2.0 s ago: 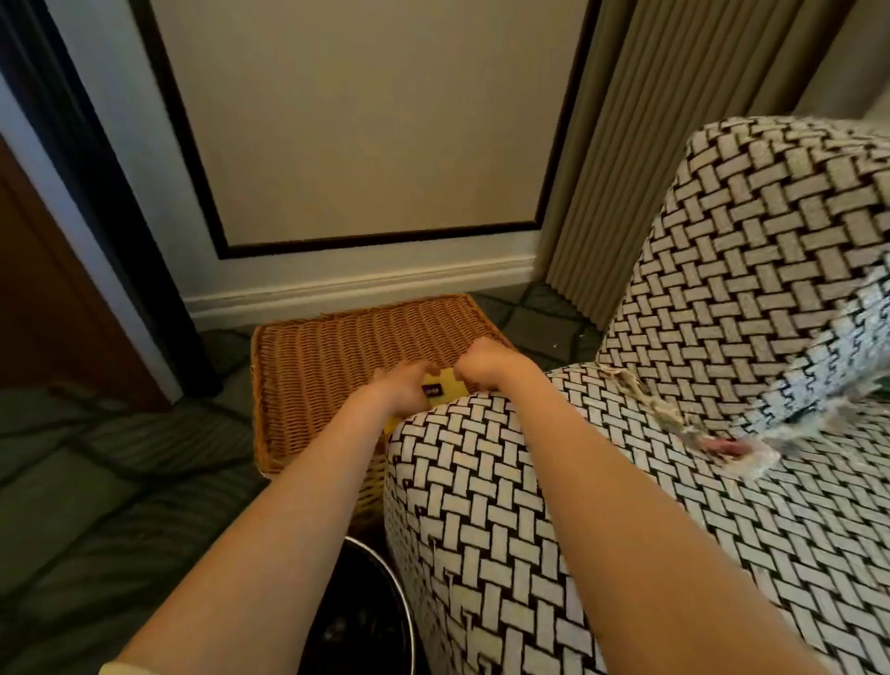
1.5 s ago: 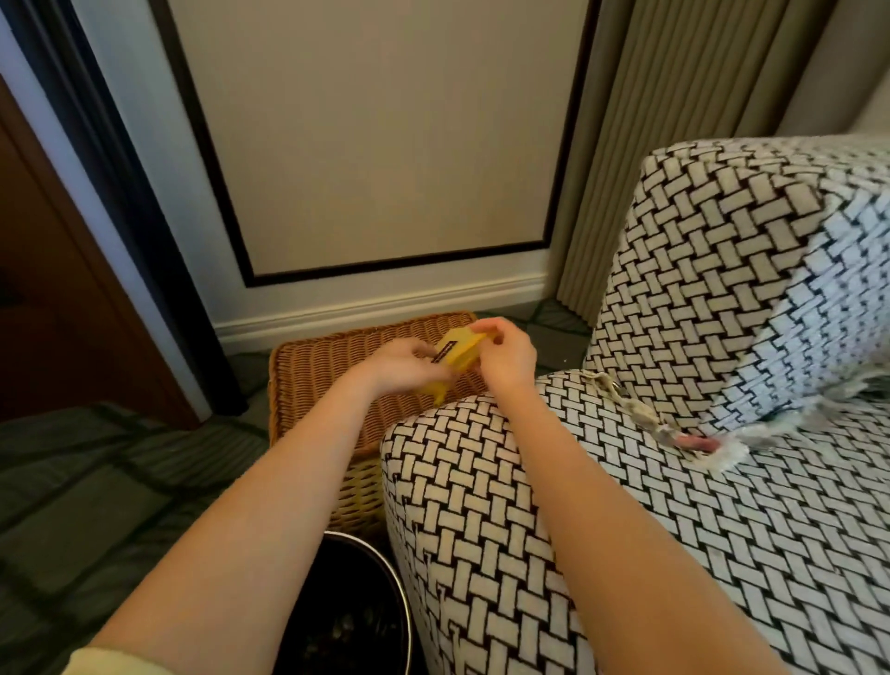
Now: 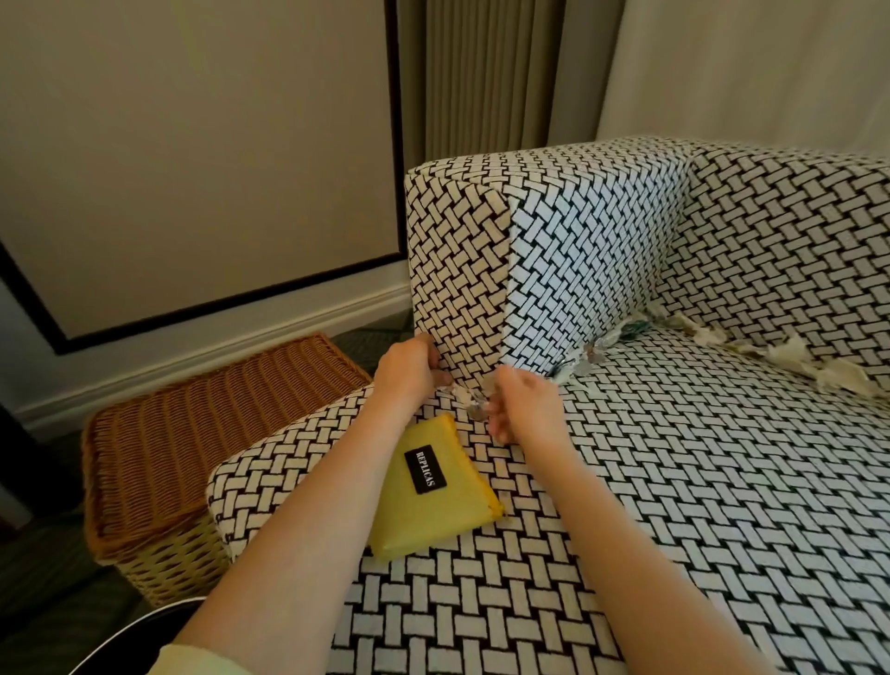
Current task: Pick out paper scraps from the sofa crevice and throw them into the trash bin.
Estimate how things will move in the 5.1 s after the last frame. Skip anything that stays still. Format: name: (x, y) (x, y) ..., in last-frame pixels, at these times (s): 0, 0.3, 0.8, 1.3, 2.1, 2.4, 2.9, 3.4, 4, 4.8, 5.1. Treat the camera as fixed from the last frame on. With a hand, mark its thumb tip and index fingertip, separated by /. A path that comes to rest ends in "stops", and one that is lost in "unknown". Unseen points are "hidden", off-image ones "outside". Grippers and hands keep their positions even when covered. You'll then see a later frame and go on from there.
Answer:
yellow zip pouch with black label: (430, 487) (430, 487) (430, 487) (430, 487) (430, 487) (430, 487) (430, 487) (422, 491) (444, 422) (407, 456) (407, 456)
small silver coins: (477, 409) (481, 410) (487, 401) (493, 393) (490, 405) (489, 409) (475, 401) (488, 406) hidden hidden hidden
left hand: (450, 377)/(435, 363) (447, 368)/(434, 353) (452, 361)/(457, 339) (446, 341)/(433, 336) (443, 372)/(436, 342) (446, 359)/(453, 327) (472, 385)/(464, 365) (433, 461)/(449, 427) (442, 376)/(444, 362) (410, 378)/(432, 375) (432, 383)/(415, 365)
right hand: (497, 373)/(488, 392) (498, 386)/(508, 379) (480, 394)/(485, 400) (482, 377)/(482, 387) (464, 381)/(453, 371) (468, 385)/(449, 379) (481, 376)/(457, 371) (478, 407)/(470, 377) (473, 403)/(450, 363) (452, 397)/(449, 371) (447, 387)/(449, 378)

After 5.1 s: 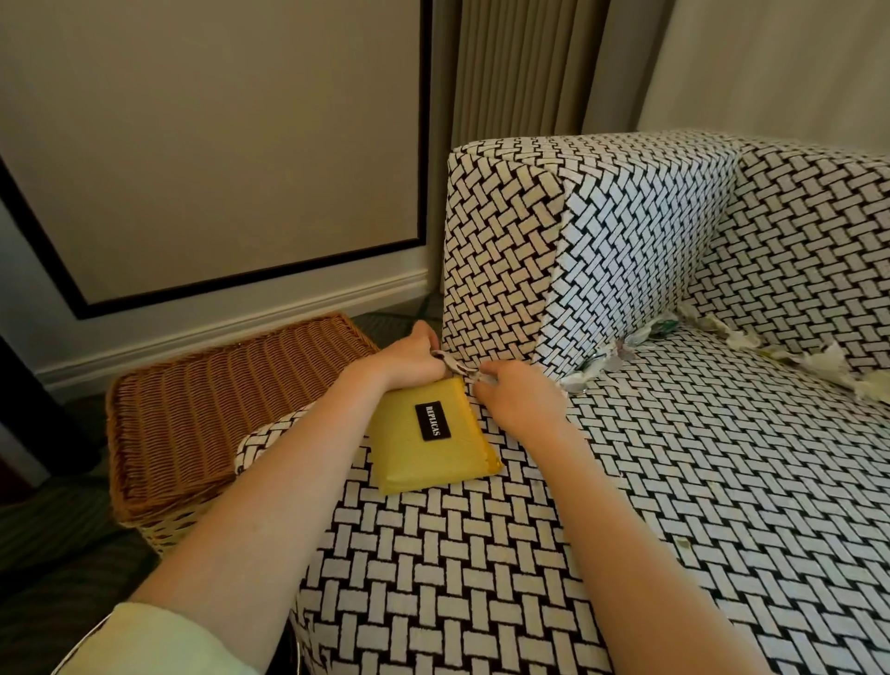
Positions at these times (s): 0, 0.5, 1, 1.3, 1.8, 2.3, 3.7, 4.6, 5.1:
white and pink paper scraps: (463, 369) (470, 358) (482, 364) (489, 374) (492, 375) (506, 370) (509, 395) (514, 386) (504, 383)
left hand: (460, 369)/(442, 350) (462, 363)/(462, 345) (479, 357)/(470, 339) (474, 367)/(469, 337) (468, 354)/(473, 343) (505, 382)/(477, 344) (506, 394)/(489, 361) (489, 358)/(497, 344) (472, 357)/(481, 338)
right hand: (476, 374)/(477, 365) (470, 358)/(476, 377) (491, 368)/(493, 377) (514, 421)/(495, 389) (533, 407)/(552, 403) (522, 390)/(550, 405) (530, 392)/(528, 399) (562, 368)/(554, 355) (565, 385)/(570, 380)

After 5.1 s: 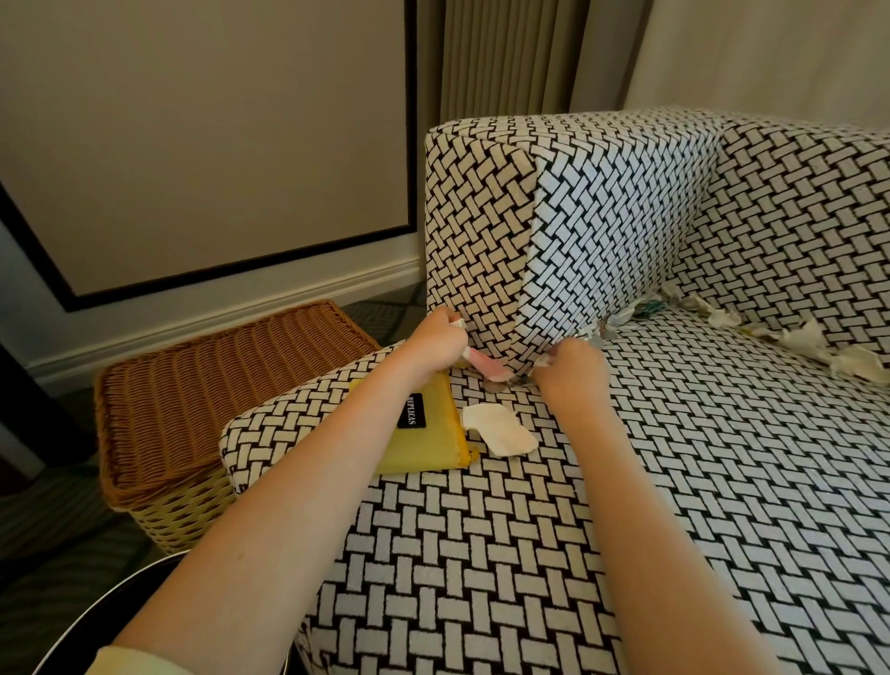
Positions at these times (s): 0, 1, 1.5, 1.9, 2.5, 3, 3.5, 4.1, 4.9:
white and pink paper scraps: (487, 365) (505, 382) (479, 365) (508, 393) (502, 391) (498, 381) (503, 375) (453, 410) (455, 382)
left hand: (455, 339)/(464, 321) (486, 357)/(468, 341) (481, 355)/(461, 328) (506, 373)/(471, 341) (492, 361)/(470, 346) (491, 366)/(461, 345) (484, 351)/(491, 356) (514, 297)/(505, 324) (442, 292)/(459, 285)
right hand: (547, 365)/(552, 360) (501, 396)/(501, 379) (497, 469)/(488, 407) (528, 402)/(526, 387) (533, 379)/(542, 374) (539, 379)/(537, 375) (530, 349)/(537, 354) (471, 339)/(470, 345) (441, 328)/(448, 292)

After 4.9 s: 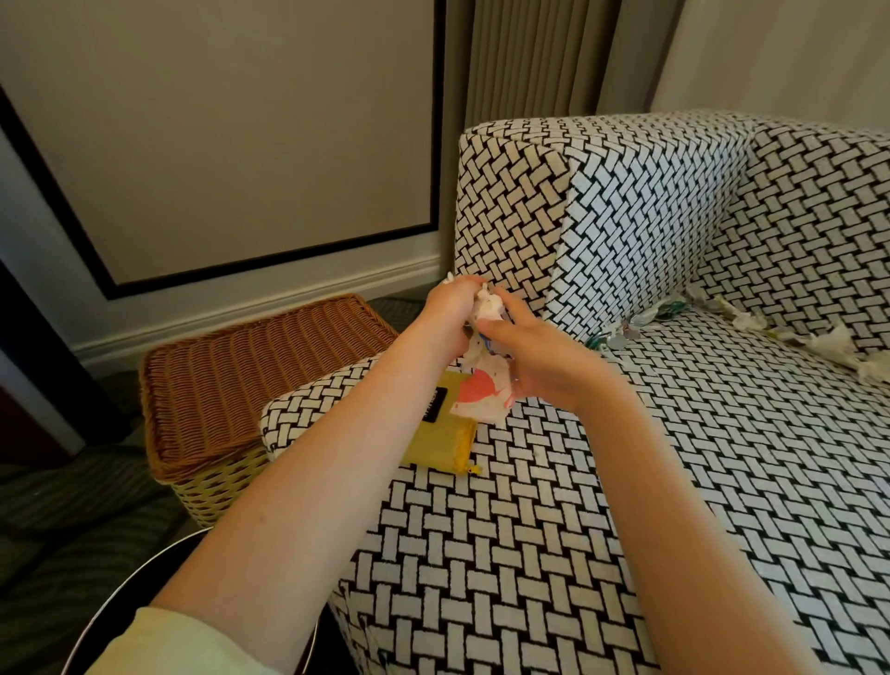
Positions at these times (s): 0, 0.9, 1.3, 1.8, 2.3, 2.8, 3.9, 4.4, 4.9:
white and pink paper scraps: (483, 373) (160, 446) (181, 573) (184, 637) stops
left hand: (470, 287)/(486, 281) (194, 378)/(215, 380) (209, 520)/(221, 532) (194, 499)/(202, 498) (282, 333)/(310, 319) (454, 321)/(463, 326) (484, 346)/(469, 314) (480, 349)/(473, 328) (494, 350)/(475, 316)
right hand: (471, 321)/(478, 287) (198, 394)/(172, 389) (205, 533)/(166, 553) (207, 528)/(227, 519) (292, 339)/(293, 339) (498, 369)/(485, 349) (507, 368)/(500, 365) (506, 363)/(485, 359) (518, 364)/(488, 351)

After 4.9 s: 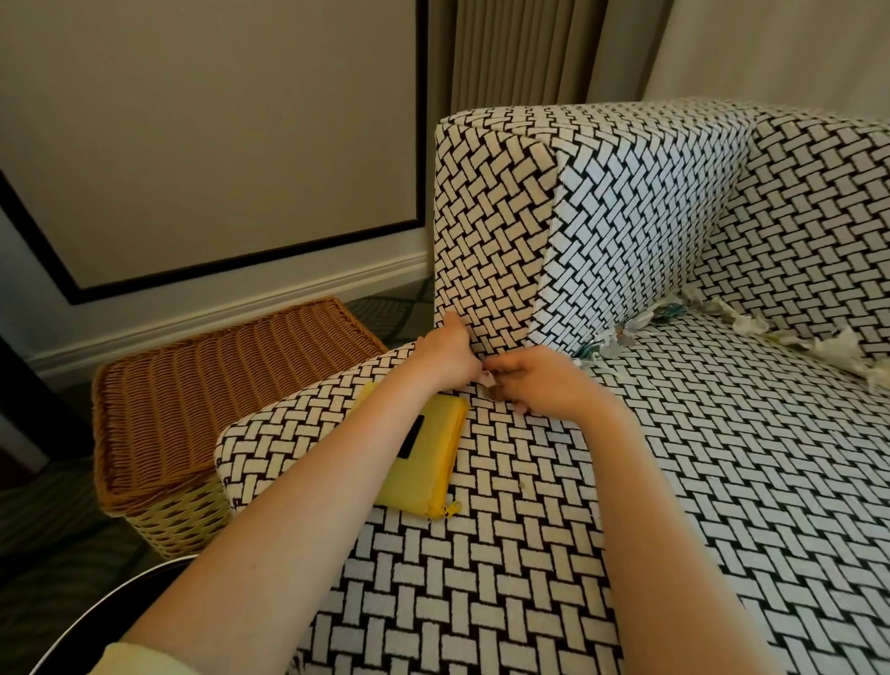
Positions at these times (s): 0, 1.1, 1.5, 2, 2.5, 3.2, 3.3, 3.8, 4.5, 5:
white tissue strips: (485, 377) (511, 382) (518, 373) (524, 355) (500, 368) (513, 381) (502, 362) (501, 364) (499, 365) hidden
left hand: (478, 362)/(458, 324) (506, 400)/(500, 369) (517, 376)/(511, 360) (529, 363)/(520, 352) (491, 357)/(504, 348) (521, 388)/(496, 386) (509, 360)/(492, 383) (474, 364)/(460, 337) (488, 358)/(505, 360) (500, 355)/(492, 355)
right hand: (504, 379)/(472, 363) (515, 377)/(527, 394) (532, 364)/(522, 373) (531, 347)/(527, 349) (526, 337)/(532, 332) (538, 376)/(536, 381) (538, 374)/(533, 380) (509, 381)/(541, 396) (532, 355)/(530, 360) (511, 383)/(538, 388)

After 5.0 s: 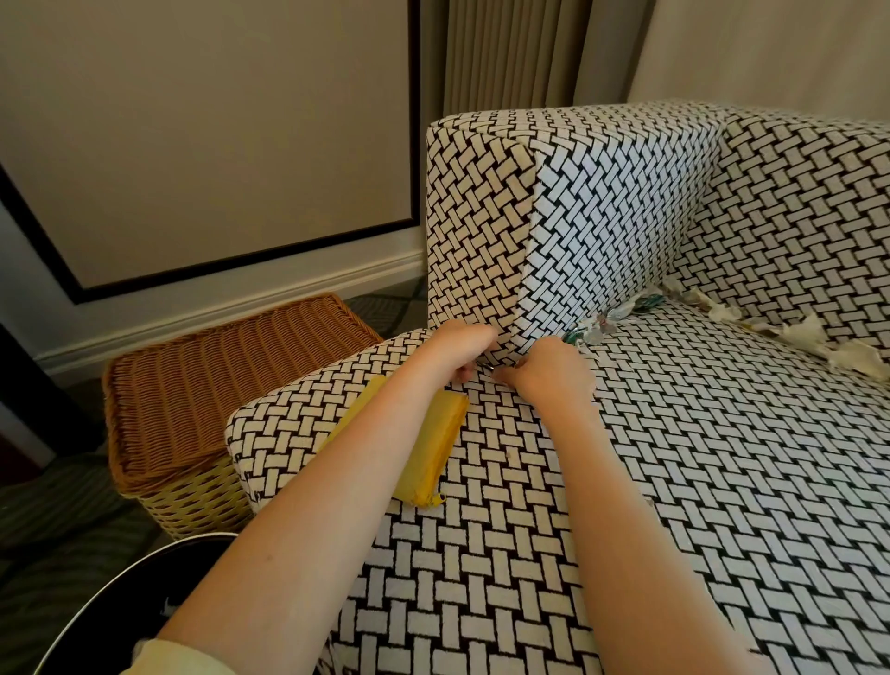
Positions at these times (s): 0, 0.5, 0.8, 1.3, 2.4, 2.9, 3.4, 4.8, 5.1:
white tissue strips: hidden hidden hidden (518, 347) (558, 330) (563, 358) (587, 339) (583, 355) (594, 358)
left hand: (490, 342)/(482, 343) (490, 347)/(484, 346) (499, 342)/(492, 348) (529, 360)/(523, 362) (551, 322)/(554, 347) (549, 347)/(549, 372) (558, 323)/(571, 300) (568, 339)/(595, 331) (582, 355)/(587, 329)
right hand: (500, 368)/(525, 372) (541, 346)/(540, 363) (555, 321)/(547, 329) (581, 330)/(571, 319) (567, 311)/(560, 313) (555, 334)/(569, 329) (590, 340)/(583, 311) (601, 327)/(595, 329) (614, 329)/(599, 333)

